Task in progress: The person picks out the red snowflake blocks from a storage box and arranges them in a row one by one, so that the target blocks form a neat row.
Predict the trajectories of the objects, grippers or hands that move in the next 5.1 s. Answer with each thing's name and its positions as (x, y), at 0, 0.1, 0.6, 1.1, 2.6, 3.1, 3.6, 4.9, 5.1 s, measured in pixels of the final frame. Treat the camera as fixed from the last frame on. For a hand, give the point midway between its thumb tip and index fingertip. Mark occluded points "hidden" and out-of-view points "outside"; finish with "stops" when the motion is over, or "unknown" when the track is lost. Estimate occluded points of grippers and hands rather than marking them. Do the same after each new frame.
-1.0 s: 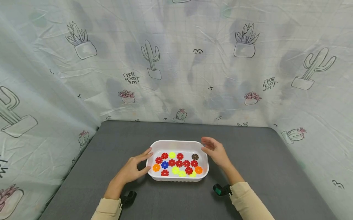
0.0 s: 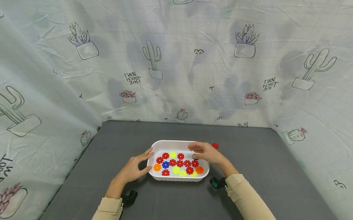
right hand: (188, 153) (188, 154) (189, 158) (191, 161) (193, 164) (193, 163) (194, 165) (191, 163) (191, 162)

